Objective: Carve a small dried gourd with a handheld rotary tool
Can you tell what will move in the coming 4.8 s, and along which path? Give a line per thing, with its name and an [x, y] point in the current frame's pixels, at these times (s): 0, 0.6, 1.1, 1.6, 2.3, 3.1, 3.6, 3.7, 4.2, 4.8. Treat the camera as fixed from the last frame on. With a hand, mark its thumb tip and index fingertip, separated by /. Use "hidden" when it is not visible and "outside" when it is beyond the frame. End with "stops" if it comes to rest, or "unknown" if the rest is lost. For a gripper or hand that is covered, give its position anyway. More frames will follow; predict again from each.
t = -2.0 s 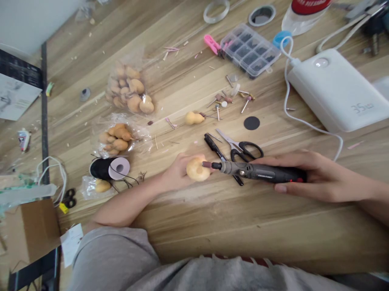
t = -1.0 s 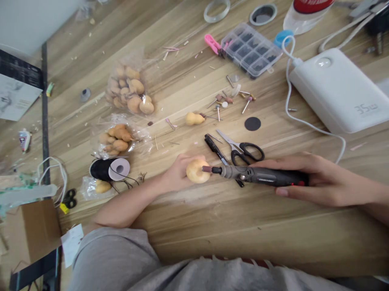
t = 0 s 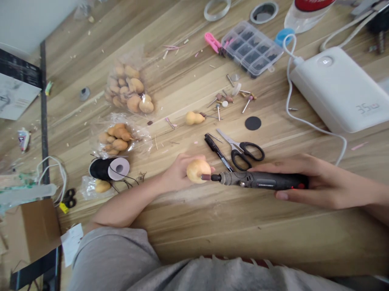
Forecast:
dark gray handheld rotary tool: [260, 180] [260, 180] [260, 178] [260, 174] [259, 174] [258, 178] [256, 185] [257, 182] [257, 178] [260, 172]
right hand: [274, 194]/[245, 176] [276, 194]/[246, 174] [272, 192]/[245, 172] [272, 191]/[245, 170] [270, 189]/[246, 167] [270, 193]/[244, 172] [272, 198]/[242, 179] [271, 196]/[242, 176] [270, 193]/[242, 173] [270, 189]/[247, 165]

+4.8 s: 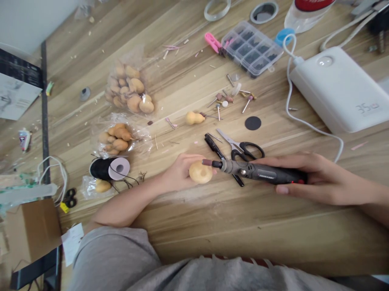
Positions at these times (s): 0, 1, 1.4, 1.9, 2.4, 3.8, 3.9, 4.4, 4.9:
small dried gourd: [201, 172] [221, 171] [221, 171] [212, 165] [201, 145] [202, 154] [201, 157] [195, 157] [200, 159]
dark gray handheld rotary tool: [260, 172] [261, 157] [261, 156] [261, 156] [261, 155] [259, 159] [259, 160] [258, 163] [258, 164]
left hand: [216, 180]/[208, 176] [216, 185]/[225, 168] [214, 180]/[205, 175] [204, 165]/[221, 157] [204, 157]/[202, 133] [212, 171]/[210, 145] [213, 175]/[208, 150] [211, 174]/[205, 150] [214, 171]/[207, 151]
right hand: [270, 188]/[247, 165] [271, 176]/[252, 153] [270, 177]/[253, 153] [271, 177]/[253, 154] [271, 175]/[254, 152] [271, 180]/[253, 153] [270, 181]/[253, 155] [269, 184]/[250, 157] [268, 185]/[249, 159]

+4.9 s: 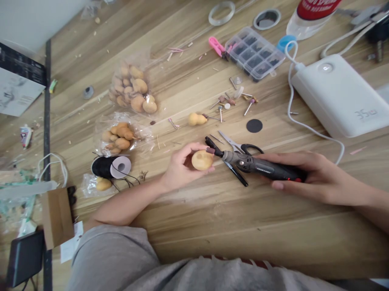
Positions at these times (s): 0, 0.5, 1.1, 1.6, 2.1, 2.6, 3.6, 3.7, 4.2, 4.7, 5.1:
dark gray handheld rotary tool: [259, 166] [256, 175] [258, 173] [258, 175] [258, 178] [258, 177] [258, 174] stops
left hand: [215, 172]/[209, 152] [213, 170]/[206, 155] [215, 171]/[211, 161] stops
right hand: [268, 187]/[250, 161] [267, 190]/[243, 167] [268, 189]/[247, 166] [268, 190]/[247, 166] [269, 193]/[245, 171] [270, 194]/[245, 170] [270, 191]/[246, 167] stops

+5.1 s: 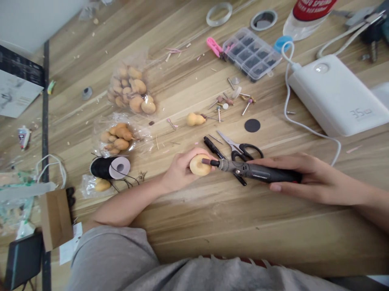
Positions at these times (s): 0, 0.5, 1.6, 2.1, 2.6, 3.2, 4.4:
small dried gourd: [200, 165] [202, 165] [203, 165] [202, 165] [201, 164] [195, 158] [198, 167]
left hand: [213, 172]/[212, 160] [213, 174]/[213, 162] [214, 175]/[214, 162] [213, 174]/[212, 160] [214, 173]/[211, 158] [210, 167]/[201, 150] [214, 181]/[210, 166]
right hand: [267, 187]/[244, 166] [266, 190]/[243, 167] [266, 190]/[242, 169] [267, 186]/[245, 164] [267, 184]/[247, 161] [268, 182]/[249, 155] [267, 192]/[243, 170]

